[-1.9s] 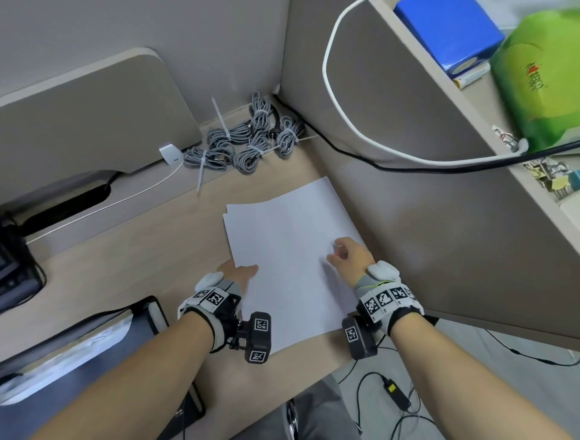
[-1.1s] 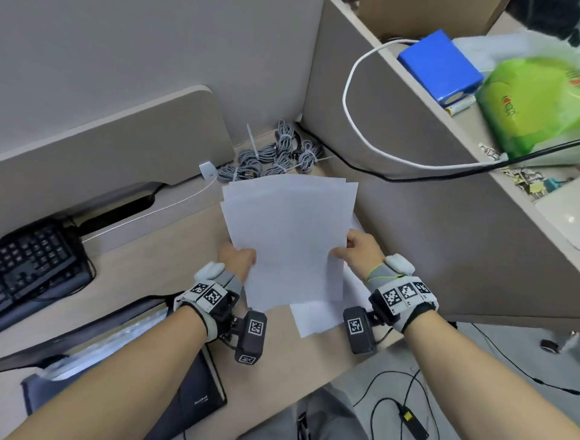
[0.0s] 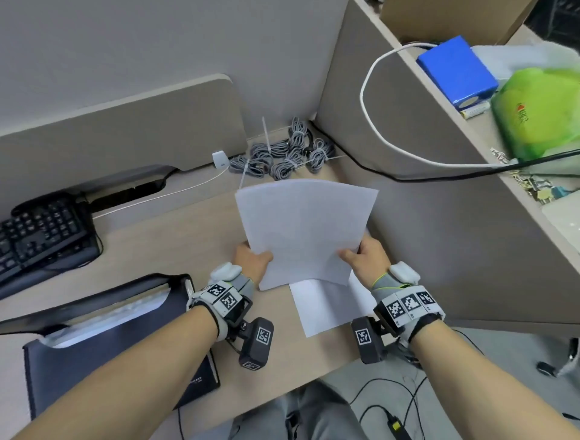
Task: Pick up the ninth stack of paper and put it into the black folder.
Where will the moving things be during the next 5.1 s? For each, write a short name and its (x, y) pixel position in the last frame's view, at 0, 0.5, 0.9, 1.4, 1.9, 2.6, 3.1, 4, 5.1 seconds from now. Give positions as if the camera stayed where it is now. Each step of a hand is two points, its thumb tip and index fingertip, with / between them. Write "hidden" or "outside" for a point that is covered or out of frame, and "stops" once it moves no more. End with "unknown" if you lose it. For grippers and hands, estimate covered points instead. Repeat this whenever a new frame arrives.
stack of white paper: (305, 232) (192, 263) (78, 302) (67, 303) (37, 295) outside outside outside outside
black accordion folder: (109, 352) (109, 352) (109, 352) (134, 362) (125, 362) (52, 305) (45, 314) (50, 318) (74, 320)
left hand: (271, 255)/(269, 251) (171, 303)/(165, 307) (89, 336)/(90, 350) (89, 352)/(84, 329) (79, 350)/(65, 324) outside outside outside (29, 341)/(28, 321)
right hand: (340, 252)/(334, 239) (230, 263)/(230, 264) (130, 278)/(129, 271) (108, 277)/(112, 283) (80, 258)/(93, 262) outside outside outside outside

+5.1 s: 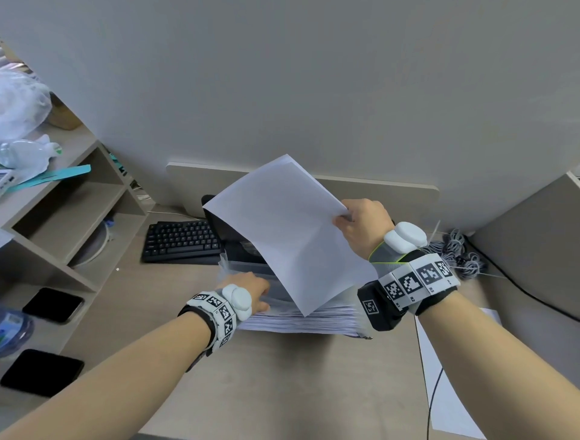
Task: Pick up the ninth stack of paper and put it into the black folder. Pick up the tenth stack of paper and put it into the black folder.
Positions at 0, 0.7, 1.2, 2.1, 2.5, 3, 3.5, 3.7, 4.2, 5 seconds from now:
stack of white paper: (292, 232) (291, 228) (292, 224) (295, 252) (284, 256) hidden hidden hidden hidden hidden
black accordion folder: (285, 304) (287, 303) (285, 295) (295, 289) (290, 282) (289, 275) (288, 310) (274, 345) (284, 357) (268, 338)
left hand: (268, 303)/(263, 290) (283, 305)/(255, 309) (258, 311)/(270, 293) (265, 293)/(262, 283) (263, 291)/(261, 276) (257, 293)/(263, 282) (250, 312)/(253, 308) (238, 327)/(241, 320) (317, 327)/(309, 328) (436, 361)/(435, 370)
right hand: (343, 219)/(348, 227) (341, 213)/(344, 219) (341, 212)/(343, 218) (337, 231)/(334, 233) (330, 242)/(316, 234) (313, 229)/(315, 222) (307, 243)/(309, 239) (305, 272)/(301, 270) (379, 309)/(375, 304) (509, 393)/(508, 384)

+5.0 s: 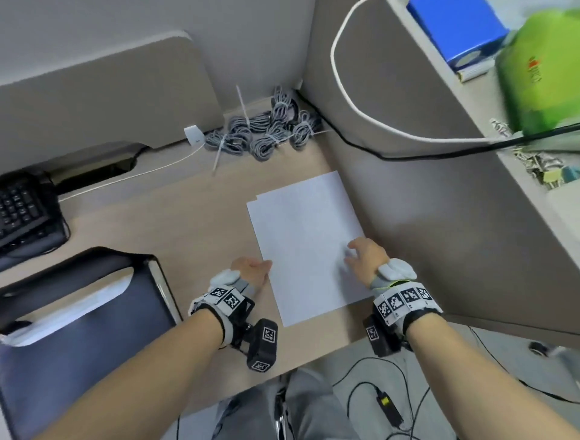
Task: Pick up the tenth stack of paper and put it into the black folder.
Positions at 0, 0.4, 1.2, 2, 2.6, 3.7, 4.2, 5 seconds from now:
stack of white paper: (306, 247) (302, 244) (295, 244) (282, 251) (281, 251) (212, 232) (38, 291) outside
black accordion folder: (82, 345) (82, 345) (82, 345) (82, 345) (82, 345) (82, 345) (82, 345) (105, 357)
left hand: (273, 264)/(268, 277) (277, 259)/(270, 266) (265, 254)/(249, 257) (252, 258)/(238, 252) (242, 257)/(241, 247) (173, 251)/(169, 242) (59, 324)/(56, 323) (46, 348)/(44, 326)
right hand: (346, 258)/(350, 247) (340, 260)/(342, 251) (342, 250)/(344, 244) (344, 250)/(346, 243) (319, 254)/(320, 246) (261, 245)/(255, 235) (101, 267)/(102, 263) (50, 264)/(41, 271)

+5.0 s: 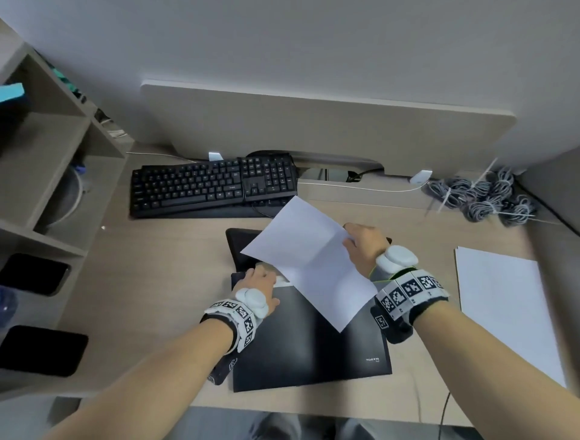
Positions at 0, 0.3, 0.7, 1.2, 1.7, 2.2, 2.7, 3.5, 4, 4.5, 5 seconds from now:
stack of white paper: (310, 260) (313, 258) (347, 219) (389, 195) (397, 190) (394, 186) (392, 187) (392, 190) (389, 190) (382, 189) (388, 180)
black accordion folder: (304, 327) (308, 326) (322, 295) (339, 256) (346, 256) stops
left hand: (278, 298)/(272, 277) (279, 295)/(272, 281) (292, 278)/(287, 263) (303, 261)/(304, 243) (319, 252)/(321, 225) (296, 273)/(302, 246) (303, 257)/(295, 233) (281, 230)/(287, 225) (285, 234)/(288, 235) (343, 258)/(299, 258) (324, 302)/(321, 274)
right hand: (350, 240)/(353, 244) (359, 234)/(360, 238) (412, 193)/(422, 201) (465, 166)/(491, 174) (476, 164)/(504, 170) (478, 160)/(496, 167) (475, 160)/(492, 167) (474, 160)/(504, 168) (472, 159)/(496, 167) (468, 157)/(484, 164) (469, 149)/(504, 155)

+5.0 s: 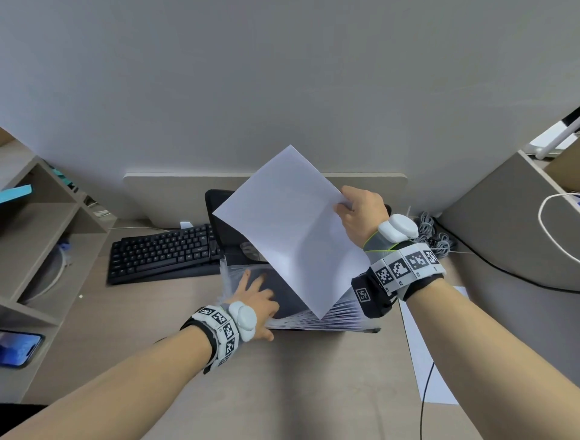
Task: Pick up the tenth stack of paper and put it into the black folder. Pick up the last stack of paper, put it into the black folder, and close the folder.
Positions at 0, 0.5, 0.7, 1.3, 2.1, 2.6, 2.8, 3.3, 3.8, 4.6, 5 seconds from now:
stack of white paper: (294, 230) (304, 220) (301, 225) (293, 254) (285, 257) (284, 260) (283, 264) (280, 273) hidden hidden hidden
black accordion folder: (290, 298) (292, 299) (294, 296) (291, 296) (289, 295) (287, 299) (286, 299) (282, 288) (282, 285) (285, 355) (266, 341)
left hand: (272, 337)/(270, 313) (255, 325)/(265, 315) (260, 317)/(266, 306) (263, 302)/(257, 295) (259, 304)/(252, 299) (256, 308)/(247, 295) (256, 311)/(243, 299) (253, 312)/(247, 306) (252, 316)/(243, 313) (311, 324)/(302, 321) (392, 336)/(385, 339)
right hand: (344, 205)/(355, 207) (353, 201)/(358, 205) (347, 208)/(358, 211) (332, 229)/(323, 233) (318, 228)/(312, 224) (339, 226)/(329, 231) (338, 229)/(327, 234) (296, 241)/(307, 231) (300, 215)/(311, 215) (368, 295)/(365, 290) (459, 333)/(457, 328)

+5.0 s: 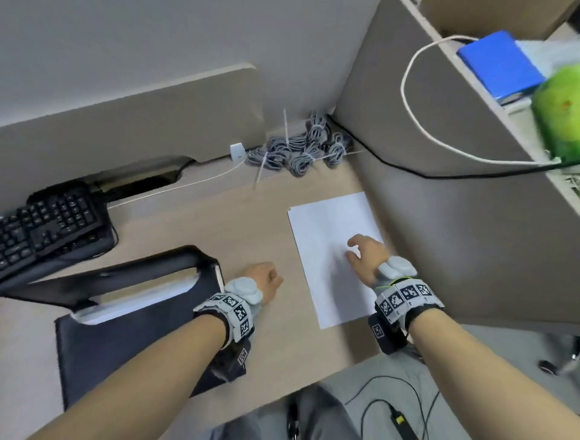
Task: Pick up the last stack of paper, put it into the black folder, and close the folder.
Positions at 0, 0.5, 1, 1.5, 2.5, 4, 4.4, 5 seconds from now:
stack of white paper: (337, 256) (351, 253) (324, 256) (320, 241) (223, 235) (26, 240) outside outside
black accordion folder: (131, 331) (131, 331) (131, 331) (131, 331) (131, 331) (139, 319) (81, 269) (94, 288)
left hand: (281, 278)/(275, 282) (314, 257)/(311, 263) (293, 264)/(288, 254) (282, 244)/(285, 242) (199, 272)/(196, 264) (110, 320)/(95, 293) (57, 301)/(56, 275) (83, 327)/(54, 280)
right hand: (349, 253)/(350, 245) (378, 250)/(384, 243) (356, 259)/(361, 252) (355, 238)/(360, 241) (271, 233)/(287, 241) (129, 195)/(123, 200) (77, 143)/(63, 150) (58, 165)/(43, 173)

